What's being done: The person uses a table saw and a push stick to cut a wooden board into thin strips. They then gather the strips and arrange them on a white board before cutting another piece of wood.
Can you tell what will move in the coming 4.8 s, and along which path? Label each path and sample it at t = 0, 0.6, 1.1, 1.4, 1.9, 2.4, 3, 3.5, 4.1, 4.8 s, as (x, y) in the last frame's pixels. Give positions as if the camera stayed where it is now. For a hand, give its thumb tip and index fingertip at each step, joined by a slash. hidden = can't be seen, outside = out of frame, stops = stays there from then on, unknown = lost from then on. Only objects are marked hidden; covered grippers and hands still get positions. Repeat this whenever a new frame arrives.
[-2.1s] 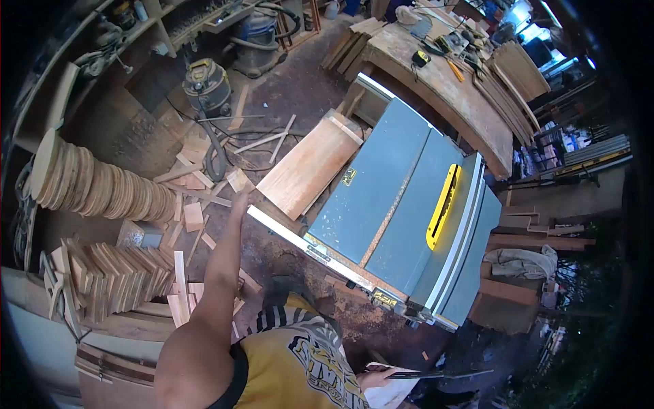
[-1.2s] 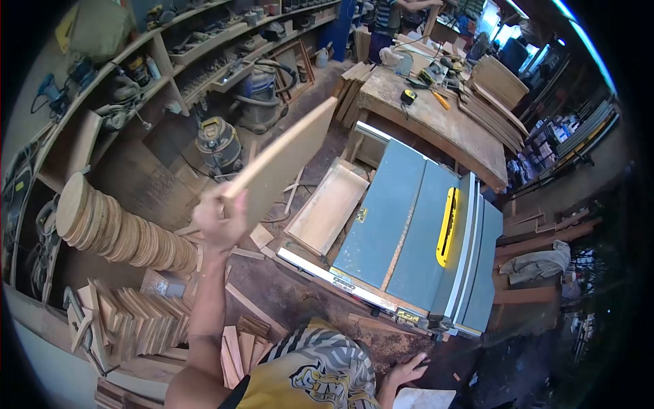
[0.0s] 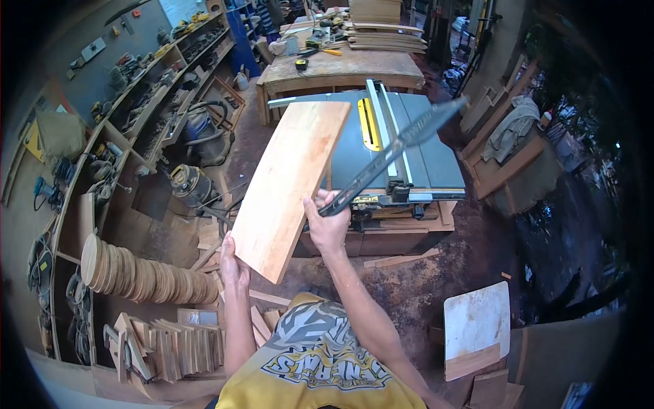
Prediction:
wide wooden board: (291, 186) (295, 208) (347, 213) (361, 215) (364, 223) (361, 215) (360, 195) (360, 176) (357, 159) (355, 140)
black push stick: (393, 153) (466, 175) (428, 248) (434, 271) (428, 271) (433, 269) (428, 250) (425, 228) (419, 233) (388, 203)
left hand: (230, 237)/(238, 230) (219, 169)/(210, 148) (330, 151)/(330, 141) (323, 240)/(329, 239) (344, 210)/(356, 209) (339, 236)/(328, 226) (347, 256)/(331, 220) (347, 233)/(332, 198) (347, 210)/(330, 180) (349, 188)/(333, 168)
right hand: (305, 202)/(321, 202) (412, 220)/(429, 224) (375, 266)/(390, 271) (389, 276)/(400, 284) (393, 276)/(402, 284) (389, 269)/(399, 277) (386, 242)/(394, 251) (385, 219)/(390, 226) (401, 275)/(412, 269) (392, 263)/(399, 237)

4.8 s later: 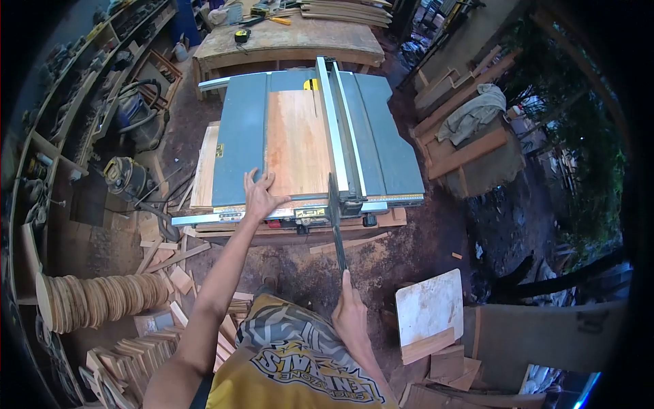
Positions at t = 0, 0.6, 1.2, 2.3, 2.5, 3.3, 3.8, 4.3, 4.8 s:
wide wooden board: (297, 141) (297, 127) (296, 104) (290, 86) (280, 89) (271, 104) stops
black push stick: (337, 230) (337, 203) (329, 160) (319, 93) (317, 76) (310, 31) (305, 32) (342, 30) (321, 48)
thin wooden strip: hidden hidden hidden (311, 68) (309, 57) (320, 47) (325, 48) (353, 53) (346, 47)
left hand: (290, 201)/(271, 174) (289, 180)/(276, 160) (288, 152)/(275, 133) (281, 119)/(272, 104) (264, 122)/(258, 106) (258, 148)/(249, 129) stops
right hand: (343, 299)/(350, 271) (343, 267)/(353, 229) (335, 218)/(346, 184) (331, 115)/(332, 103) (330, 93)/(326, 82) (321, 35)/(318, 35) (317, 35)/(315, 34) (352, 34)/(349, 32) (339, 43)/(333, 43)

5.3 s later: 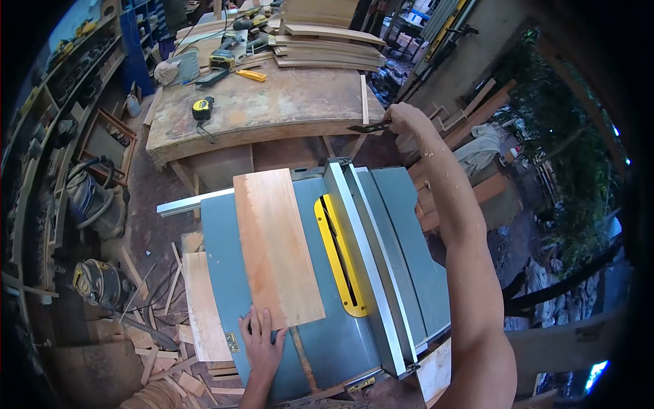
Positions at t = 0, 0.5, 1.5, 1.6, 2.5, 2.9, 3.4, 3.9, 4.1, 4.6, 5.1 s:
wide wooden board: (278, 248) (278, 247) (353, 390) (356, 388) (364, 387) (364, 390) (363, 383) (360, 372) (342, 338) (354, 349) (351, 331)
black push stick: (372, 127) (411, 144) outside outside outside outside outside outside outside outside outside
left hand: (285, 332)/(267, 311) (289, 310)/(257, 292) outside outside outside outside outside/(336, 407) outside/(325, 394) (349, 407)/(322, 386) (345, 390)/(316, 365) (343, 375)/(309, 349)
right hand: (395, 128)/(388, 123) (444, 171)/(437, 156) outside outside outside outside outside outside outside outside outside

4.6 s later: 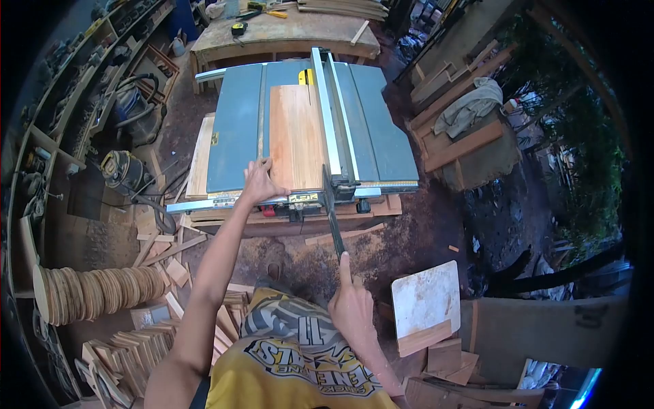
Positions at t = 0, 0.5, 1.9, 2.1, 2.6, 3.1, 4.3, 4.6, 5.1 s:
wide wooden board: (296, 136) (298, 122) (288, 72) (287, 67) (280, 75) (253, 97) (256, 150) (275, 181) (291, 206)
black push stick: (333, 217) (332, 196) (317, 116) (317, 107) (311, 73) (302, 29) (332, 39) (363, 183) (355, 226)
thin wooden strip: hidden hidden hidden (306, 67) (301, 47) (296, 29) (352, 35) stops
left hand: (287, 197)/(268, 161) (288, 179)/(267, 147) (284, 120)/(277, 99) (285, 113)/(277, 92) (281, 115)/(272, 91) (260, 148)/(244, 120) (262, 221)/(246, 180) (280, 256)/(250, 226) (283, 273)/(265, 247)
right hand: (342, 294)/(353, 254) (335, 269)/(348, 228) (326, 167)/(335, 137) (328, 153)/(333, 128) (321, 98)/(325, 83) (309, 37)/(309, 36) (373, 79)/(363, 55) (376, 239)/(382, 217) (367, 287)/(373, 264)

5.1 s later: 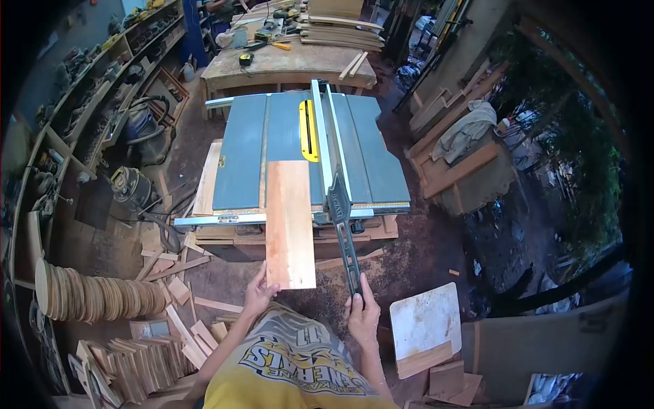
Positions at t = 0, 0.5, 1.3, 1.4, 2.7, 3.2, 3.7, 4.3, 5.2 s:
wide wooden board: (289, 224) (302, 221) (301, 209) (301, 207) (299, 158) (299, 145) (297, 129) (295, 113) (280, 109)
black push stick: (345, 238) (319, 245) (317, 232) (317, 230) (325, 229) (322, 206) (319, 177) (315, 150) (308, 94)
left hand: (279, 285)/(265, 262) (292, 283)/(277, 256) (296, 273)/(280, 245) (296, 271)/(280, 243) (294, 211)/(276, 186) (294, 195)/(276, 172) (293, 174)/(278, 154) (292, 151)/(285, 134) (274, 141)/(269, 123)
right hand: (357, 295)/(362, 273) (335, 314)/(339, 283) (331, 301)/(336, 269) (331, 299)/(336, 267) (335, 296)/(343, 260) (330, 271)/(337, 237) (324, 237)/(333, 205) (320, 197)/(329, 173) (316, 111)/(319, 101)

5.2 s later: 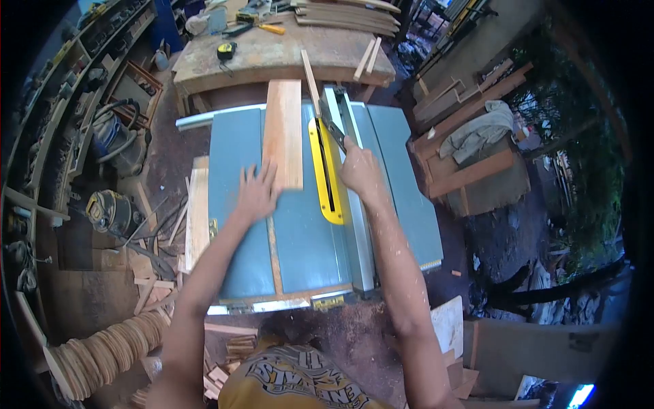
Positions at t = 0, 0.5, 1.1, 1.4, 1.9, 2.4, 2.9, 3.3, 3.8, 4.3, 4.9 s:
wide wooden board: (283, 133) (266, 166) (266, 164) (271, 162) (267, 218) (342, 326) (341, 328) (340, 322) (338, 291) (336, 278) (325, 224)
black push stick: (333, 130) (291, 46) (362, 37) (363, 37) (441, 200) (363, 356) (369, 359) (365, 355) (376, 361) (377, 359) (373, 351)
thin wooden strip: (311, 84) (299, 48) (358, 60) stops
left hand: (281, 192)/(272, 164) (276, 241)/(258, 212) (277, 240)/(260, 211) (282, 232)/(266, 195) (298, 278)/(262, 249) (354, 367)/(329, 341) (349, 376)/(316, 344) (337, 368)/(318, 342) (326, 338)/(312, 311) (332, 331)/(310, 299) (328, 300)/(304, 266)
right hand: (348, 162)/(350, 141) (302, 61)/(303, 58) (373, 50)/(367, 40) (393, 57)/(382, 41) (459, 269)/(464, 242) (379, 397)/(384, 382) (367, 396)/(380, 373) (360, 395)/(378, 372) (383, 404)/(391, 381) (386, 403)/(395, 383) (380, 400)/(390, 377)

